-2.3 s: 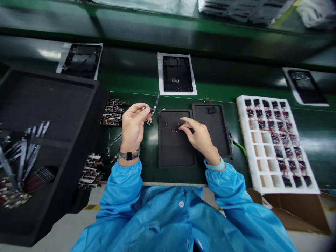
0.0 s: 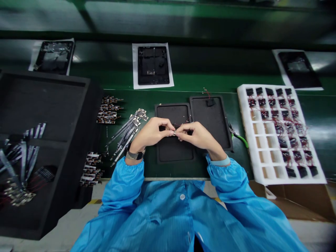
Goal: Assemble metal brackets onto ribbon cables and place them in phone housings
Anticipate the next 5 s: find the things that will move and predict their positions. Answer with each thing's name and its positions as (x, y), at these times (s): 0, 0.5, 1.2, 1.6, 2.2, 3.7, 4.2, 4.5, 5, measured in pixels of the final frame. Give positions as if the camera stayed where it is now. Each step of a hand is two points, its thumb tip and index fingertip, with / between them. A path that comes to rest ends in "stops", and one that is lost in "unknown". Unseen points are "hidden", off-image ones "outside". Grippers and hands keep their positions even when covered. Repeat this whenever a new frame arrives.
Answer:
ribbon cable with small circuit board: (175, 133) (175, 134) (175, 135) (174, 135) (175, 137) hidden (267, 82) stops
large black divided foam tray: (33, 143) (33, 143) (33, 143) (33, 143) (33, 143) (33, 143) (33, 143) (21, 154) (35, 150)

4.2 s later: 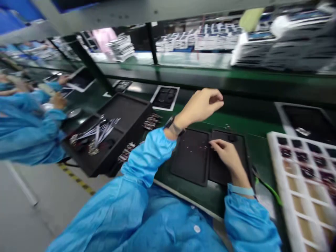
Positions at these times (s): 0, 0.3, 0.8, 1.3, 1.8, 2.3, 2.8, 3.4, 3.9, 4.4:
ribbon cable with small circuit board: hidden hidden hidden hidden hidden (167, 130) (164, 117) (185, 123) (193, 132) (192, 131)
large black divided foam tray: (108, 126) (103, 128) (105, 130) (98, 131) (103, 127) stops
left hand: (219, 103)/(220, 104) (117, 143)/(115, 142) (106, 161)/(103, 161) (101, 161)/(98, 163) (149, 144)/(149, 144) (169, 131)/(168, 130) (166, 118)/(165, 113) (181, 123)/(178, 117) (192, 134)/(191, 131) (189, 131)/(189, 129)
right hand: (210, 142)/(208, 144) (198, 138)/(197, 138) (169, 143)/(168, 138) (186, 127)/(185, 124) (233, 138)/(238, 138) (235, 137)/(234, 136) (217, 138)/(215, 144) (206, 140)/(205, 143) unknown

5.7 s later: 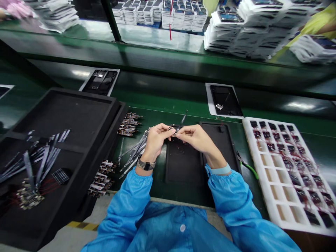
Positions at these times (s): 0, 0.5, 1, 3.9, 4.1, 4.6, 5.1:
ribbon cable with small circuit board: (177, 130) (178, 131) (173, 135) (168, 125) (161, 121) stops
right hand: (175, 136)/(176, 139) (176, 136)/(177, 140) (172, 140)/(173, 140) (183, 148)/(185, 150) (188, 144)/(188, 144) (188, 138)/(187, 137) (185, 142)/(184, 140)

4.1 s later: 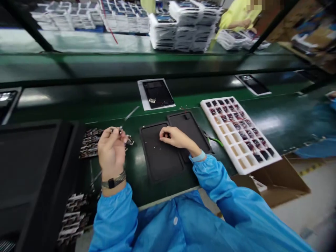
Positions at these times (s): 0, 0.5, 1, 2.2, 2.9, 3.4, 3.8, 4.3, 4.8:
ribbon cable with small circuit board: (123, 126) (124, 125) (123, 125) (147, 142) (153, 149) stops
left hand: (121, 129)/(117, 130) (121, 128)/(117, 129) (121, 128)/(117, 129) (147, 140)/(148, 134) (153, 146)/(155, 145) (153, 147)/(155, 145) (152, 145)/(154, 145) (153, 147)/(154, 146) (151, 145)/(151, 143)
right hand: (161, 139)/(162, 139) (159, 133)/(159, 133) (159, 138)/(157, 137) (153, 143)/(156, 143) (154, 150)/(156, 150) (154, 149)/(156, 150) (152, 148)/(156, 149) (153, 149)/(156, 149) (160, 134)/(159, 134)

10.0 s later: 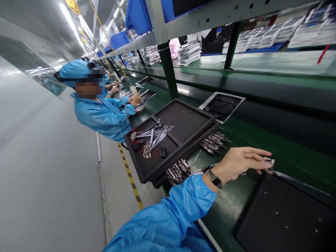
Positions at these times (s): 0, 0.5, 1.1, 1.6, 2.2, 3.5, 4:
ribbon cable with small circuit board: (275, 172) (289, 175) (295, 192) (298, 195) (297, 196) (297, 197) (300, 203)
left hand: (279, 171)/(274, 158) (288, 174)/(271, 167) (298, 190)/(284, 180) (303, 196)/(285, 185) (303, 198)/(282, 187) (302, 200)/(282, 189) (306, 203)/(282, 191)

